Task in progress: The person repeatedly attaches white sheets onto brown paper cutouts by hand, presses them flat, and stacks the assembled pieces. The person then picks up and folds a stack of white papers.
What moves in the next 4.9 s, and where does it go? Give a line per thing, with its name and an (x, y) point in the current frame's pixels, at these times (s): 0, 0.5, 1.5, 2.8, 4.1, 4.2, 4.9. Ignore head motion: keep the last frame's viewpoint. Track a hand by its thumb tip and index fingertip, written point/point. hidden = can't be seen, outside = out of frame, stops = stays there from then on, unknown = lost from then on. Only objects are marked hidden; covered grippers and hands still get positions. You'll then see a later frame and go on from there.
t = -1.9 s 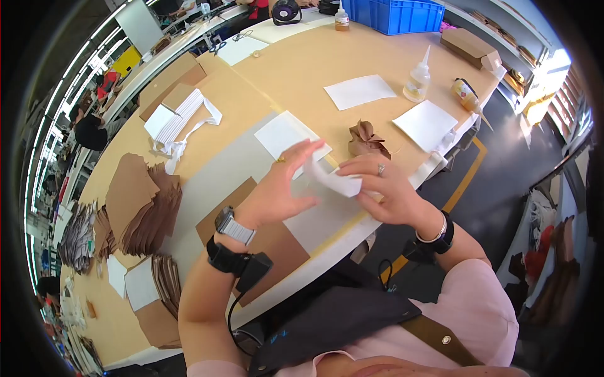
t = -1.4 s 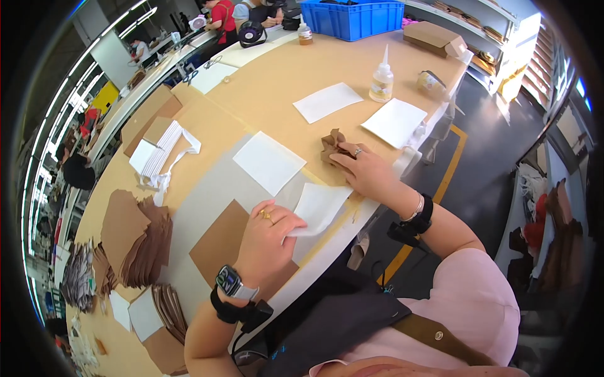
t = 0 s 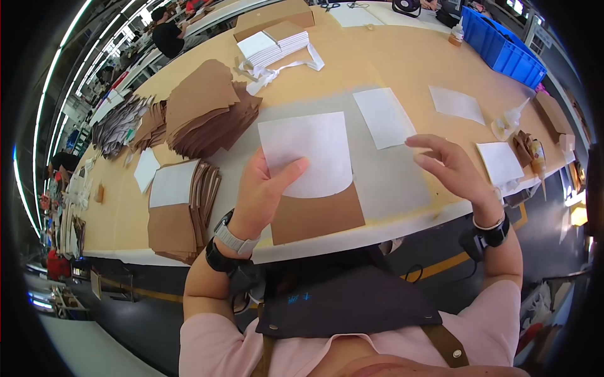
white rectangular sheet: (308, 153) (327, 168) (298, 152) (300, 159) stops
left hand: (302, 163)/(301, 138) (302, 183)/(292, 148) (262, 155)/(265, 151) (260, 160)/(256, 158) (261, 160)/(257, 157) stops
right hand: (420, 157)/(417, 137) (336, 168)/(334, 146) (322, 143)/(326, 145) (321, 150)/(325, 155) (321, 152)/(325, 157) (320, 151)/(325, 157) (335, 138)/(342, 150)

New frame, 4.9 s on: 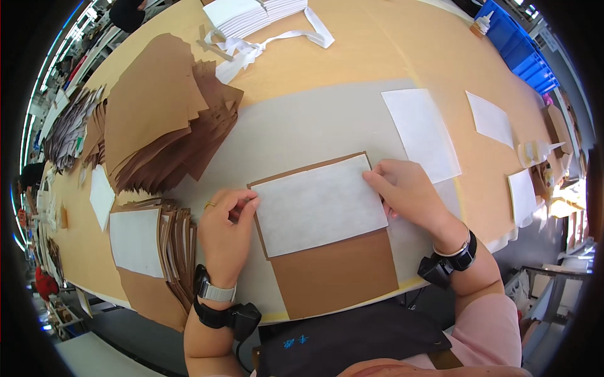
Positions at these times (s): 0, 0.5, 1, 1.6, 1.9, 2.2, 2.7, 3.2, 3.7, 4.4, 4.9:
left hand: (256, 202)/(251, 197) (254, 201)/(252, 197) (254, 203)/(252, 197) (254, 203)/(252, 198) (255, 203)/(252, 197) (255, 202)/(252, 198) (255, 205)/(250, 198) (259, 256)/(249, 237) (265, 260)/(263, 237) (312, 254)/(293, 209) (315, 256)/(294, 209)
right hand: (368, 175)/(374, 191) (367, 176)/(375, 191) (367, 176)/(376, 192) (367, 177)/(388, 184) (368, 176)/(388, 186) (374, 172)/(368, 174) (383, 167)/(378, 154) (365, 262)/(371, 224) (361, 268)/(369, 226) (364, 268)/(369, 228) (326, 206)/(320, 161)

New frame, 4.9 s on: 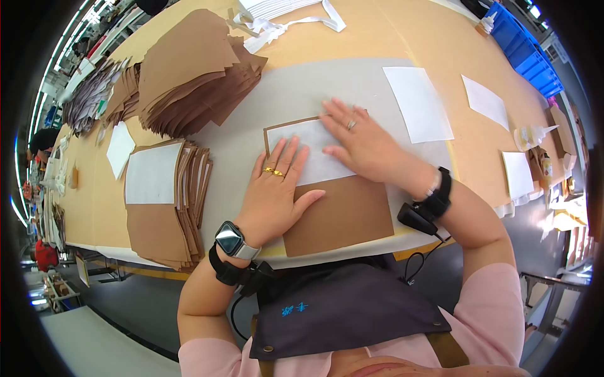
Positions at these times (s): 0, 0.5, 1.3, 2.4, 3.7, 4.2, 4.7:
white rectangular sheet: (316, 153) (284, 145) (318, 146) (281, 210) (145, 189) stops
brown paper cutout: (333, 189) (336, 205) (327, 185) (264, 256) (151, 245) stops
brown paper cutout: hidden hidden hidden hidden (158, 68) (180, 52) (184, 51)
left hand: (318, 193)/(303, 148) (363, 163)/(342, 112) (285, 157)/(258, 127) (262, 205)/(277, 195) (155, 105)/(152, 88) (179, 80)/(177, 77) (177, 70)/(175, 69)
right hand: (330, 143)/(327, 107) (330, 148)/(320, 118) (352, 124)/(358, 94) (300, 253)/(288, 236) (336, 219)/(330, 192) (341, 219)/(337, 195) (342, 219)/(339, 197)

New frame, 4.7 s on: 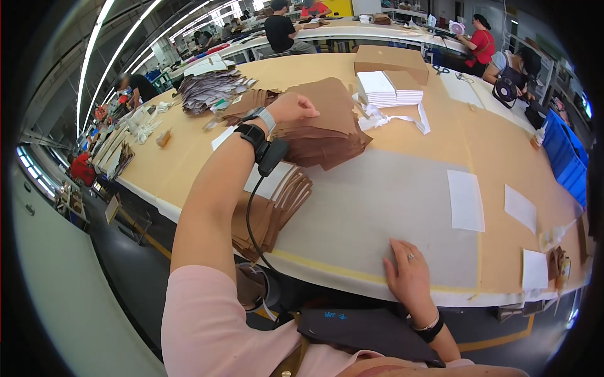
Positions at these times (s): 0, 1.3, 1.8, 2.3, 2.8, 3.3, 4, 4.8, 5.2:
white rectangular sheet: (465, 201) (465, 201) (465, 201) (466, 196) (465, 184) (418, 201) (418, 232) (405, 211) (402, 205)
brown paper cutout: (323, 107) (422, 233) (401, 242) (396, 241) stops
left hand: (316, 117)/(312, 115) (397, 254)/(398, 246) (405, 244)/(416, 220) (409, 241)/(414, 216) (407, 231)/(411, 208) (401, 196)/(399, 172) (406, 228)/(412, 172) (387, 201)/(386, 191) (383, 196)/(384, 187)
right hand: (389, 260)/(394, 241) (410, 269)/(406, 260) (415, 274)/(413, 265) (453, 220)/(462, 215) (467, 206)/(467, 203) (444, 215)/(438, 214) (424, 203)/(431, 172) (438, 204)/(438, 205) (437, 209)/(436, 206)

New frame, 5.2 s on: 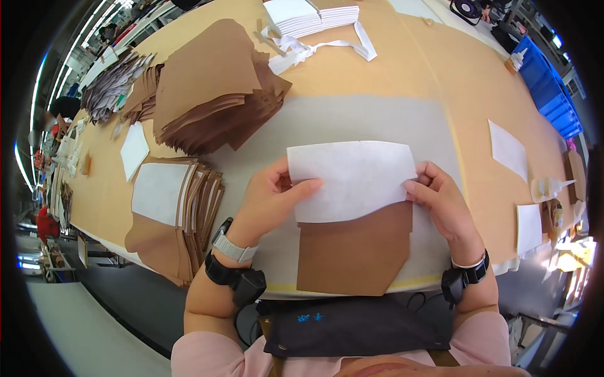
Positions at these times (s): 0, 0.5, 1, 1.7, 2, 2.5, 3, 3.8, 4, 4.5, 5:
white rectangular sheet: (352, 180) (358, 208) (357, 190) (349, 192) (355, 197) (352, 188) (351, 187) (351, 187) (351, 187) (350, 187) (357, 188)
left hand: (317, 184)/(318, 164) (309, 241)/(314, 222) (312, 185)/(313, 168) (308, 187)/(311, 177) (300, 174)/(296, 166) (297, 168)/(292, 166) (300, 170)/(293, 167) stops
right hand: (406, 182)/(404, 174) (408, 204)/(384, 192) (400, 187)/(396, 172) (402, 191)/(398, 183) (404, 184)/(396, 171) (400, 180)/(393, 171) (399, 180)/(393, 172) (399, 180)/(393, 173) (398, 181)/(392, 173) (398, 181)/(392, 174) (407, 174)/(408, 188)

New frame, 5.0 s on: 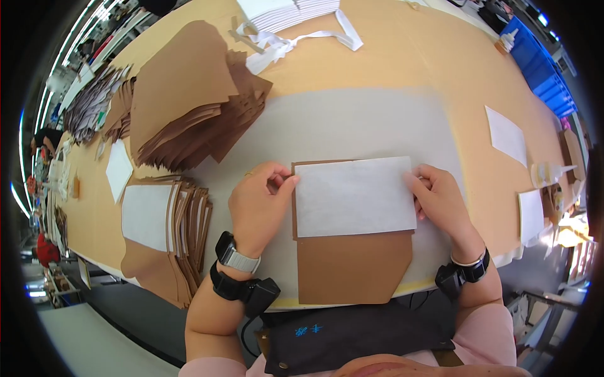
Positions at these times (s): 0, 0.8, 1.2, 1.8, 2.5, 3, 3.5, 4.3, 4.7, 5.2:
white rectangular sheet: (354, 197) (357, 199) (357, 198) (356, 199) (357, 199) (354, 196) (365, 209) (345, 198) (354, 196) (356, 226)
brown paper cutout: (353, 244) (353, 244) (353, 244) (353, 244) (353, 244) (353, 244) (356, 256) (350, 241) (353, 240) (354, 255)
left hand: (294, 179)/(285, 177) (295, 179)/(286, 177) (295, 179)/(286, 177) (294, 180)/(286, 178) (294, 178)/(286, 177) (291, 175)/(284, 172) (332, 186)/(328, 162) (330, 204)/(310, 160) (297, 210)/(270, 172) (277, 281)/(263, 243)
right hand: (406, 174)/(408, 187) (407, 178)/(412, 194) (408, 178)/(412, 196) (409, 178)/(412, 195) (414, 184)/(426, 196) (432, 157)/(432, 175) (391, 165)/(387, 150) (364, 198)/(372, 157) (399, 180)/(412, 148) (341, 286)/(338, 273)

